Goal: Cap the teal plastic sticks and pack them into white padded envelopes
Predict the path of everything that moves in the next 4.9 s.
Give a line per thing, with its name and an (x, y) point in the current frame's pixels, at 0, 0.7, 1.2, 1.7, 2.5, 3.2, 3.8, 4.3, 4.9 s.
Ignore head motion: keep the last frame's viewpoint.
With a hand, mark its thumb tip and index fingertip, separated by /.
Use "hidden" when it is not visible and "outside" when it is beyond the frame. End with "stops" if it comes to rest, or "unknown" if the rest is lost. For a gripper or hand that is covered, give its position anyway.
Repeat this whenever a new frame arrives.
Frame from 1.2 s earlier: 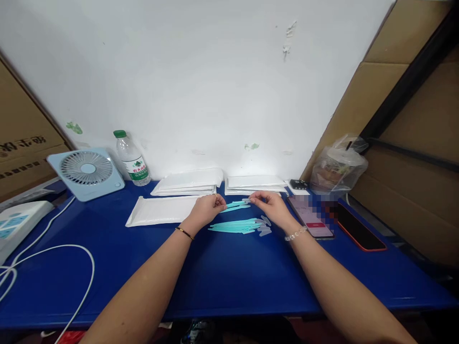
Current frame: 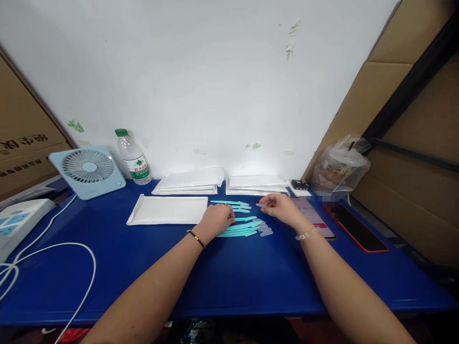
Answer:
left hand: (233, 219)/(231, 222) (233, 213)/(230, 214) (233, 212)/(231, 213) (228, 210)/(227, 212) (228, 210)/(227, 208) (233, 215)/(229, 218) (235, 213)/(231, 215) (231, 220)/(228, 220) (230, 212)/(228, 215)
right hand: (261, 209)/(262, 206) (256, 199)/(259, 205) (253, 202)/(255, 207) (258, 204)/(256, 202) (266, 210)/(267, 209) (265, 203)/(263, 203) (256, 202)/(258, 208) (258, 216)/(261, 216) (255, 210)/(253, 211)

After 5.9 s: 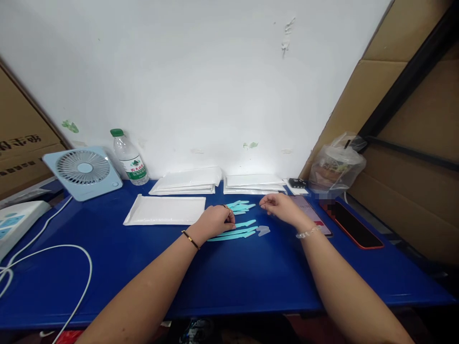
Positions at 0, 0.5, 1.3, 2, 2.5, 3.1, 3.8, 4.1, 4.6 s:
teal plastic stick: (231, 237) (231, 237) (231, 237) (231, 237) (241, 234) (238, 207) stops
clear plastic cap: hidden hidden (267, 245) (267, 245) (260, 242) (255, 205) stops
left hand: (234, 227)/(232, 225) (230, 215)/(228, 217) (233, 227)/(229, 227) (232, 217)/(229, 220) (237, 237)/(234, 234) (229, 218)/(228, 222) (233, 211)/(231, 215) stops
right hand: (262, 207)/(261, 207) (258, 206)/(258, 204) (263, 224)/(265, 222) (253, 216)/(254, 215) (262, 246)/(263, 245) (262, 202)/(262, 205) (256, 200)/(258, 205) stops

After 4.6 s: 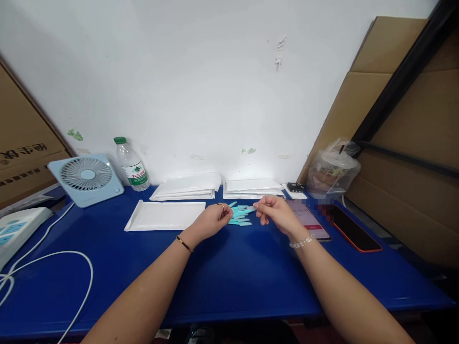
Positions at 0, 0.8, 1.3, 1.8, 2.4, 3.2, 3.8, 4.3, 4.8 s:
white padded envelope: (166, 215) (166, 215) (166, 215) (166, 215) (164, 199) (226, 256) (231, 246) stops
bunch of teal plastic sticks: (240, 215) (243, 215) (248, 216) (294, 229) (277, 216) (280, 244) hidden hidden hidden
left hand: (233, 215)/(230, 219) (233, 221)/(232, 214) (235, 218)/(235, 213) (239, 221)/(231, 199) (123, 191)/(121, 191) (216, 245)/(240, 230) (244, 277)/(255, 221) (243, 274)/(259, 223) (231, 256)/(256, 229)
right hand: (254, 204)/(259, 209) (252, 224)/(249, 204) (252, 216)/(255, 190) (257, 203)/(253, 204) (253, 202)/(251, 205) (235, 212)/(240, 204) (254, 119)/(241, 141) (218, 184)/(219, 171) (235, 183)/(226, 160)

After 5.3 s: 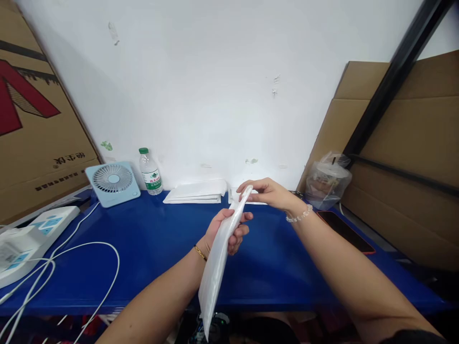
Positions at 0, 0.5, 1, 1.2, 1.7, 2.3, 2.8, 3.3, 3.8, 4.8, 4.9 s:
white padded envelope: (221, 251) (254, 189) stops
white padded envelope: hidden hidden hidden hidden (200, 206) (212, 200) (186, 187) (188, 183) (164, 225) stops
bunch of teal plastic sticks: hidden hidden hidden hidden hidden (248, 224) (233, 225) (230, 226) (241, 224) (242, 233) (242, 233)
left hand: (233, 211)/(248, 217) (210, 204)/(217, 204) (207, 200)/(213, 200) (208, 200)/(215, 201) (197, 198)/(205, 197) (201, 184)/(200, 179) (180, 166)/(176, 159) (199, 194)/(188, 172) (240, 231)/(236, 210) (230, 215)/(233, 211) (233, 217)/(233, 213)
right hand: (249, 199)/(242, 196) (272, 179)/(273, 179) (223, 192)/(220, 191) (225, 195)/(220, 188) (230, 214)/(222, 211) (237, 239)/(238, 207) (235, 233)/(233, 215) (239, 233)/(236, 219) (243, 239)/(239, 215) (249, 215)/(248, 214) (247, 216)/(247, 217)

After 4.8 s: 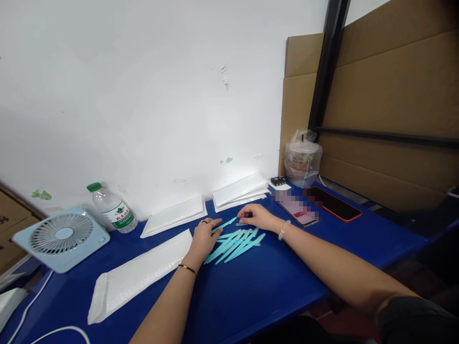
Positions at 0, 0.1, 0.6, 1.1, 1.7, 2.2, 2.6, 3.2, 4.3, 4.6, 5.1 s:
left hand: (221, 228)/(223, 221) (224, 229)/(223, 225) (224, 230)/(222, 234) (228, 238)/(225, 238) (221, 235)/(218, 237) (231, 243)/(228, 243) (226, 240)/(225, 233) (219, 235)/(217, 237) (223, 233)/(219, 229) (233, 249)/(230, 250) (220, 233)/(219, 234)
right hand: (240, 221)/(239, 220) (238, 223)/(239, 223) (237, 226)/(242, 227) (245, 232)/(247, 230) (244, 225)/(247, 225) (239, 240)/(243, 238) (244, 223)/(245, 223) (241, 228)/(245, 231) (242, 232)/(243, 230) (242, 245)/(246, 241) (242, 225)/(246, 224)

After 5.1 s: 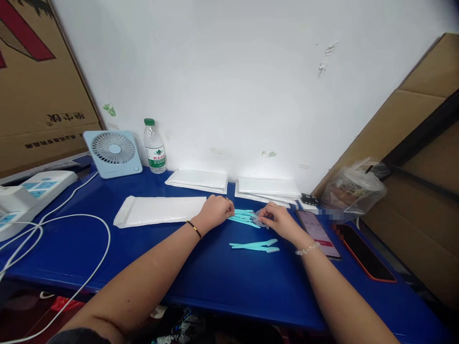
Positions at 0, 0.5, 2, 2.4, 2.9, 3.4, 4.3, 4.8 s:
teal plastic stick: hidden hidden hidden hidden (243, 209) (243, 209) (238, 231) (238, 231)
left hand: (233, 213)/(231, 214) (247, 228)/(243, 227) (239, 250)/(249, 241) (237, 210)/(233, 216) (235, 205)/(235, 214) (235, 208)/(234, 213) (228, 212)/(226, 210) (229, 206)/(226, 211)
right hand: (259, 218)/(262, 219) (259, 234)/(263, 235) (265, 225)/(266, 227) (262, 216)/(262, 218) (266, 211)/(262, 209) (263, 209)/(259, 209) (264, 211)/(261, 212) (270, 206)/(268, 205)

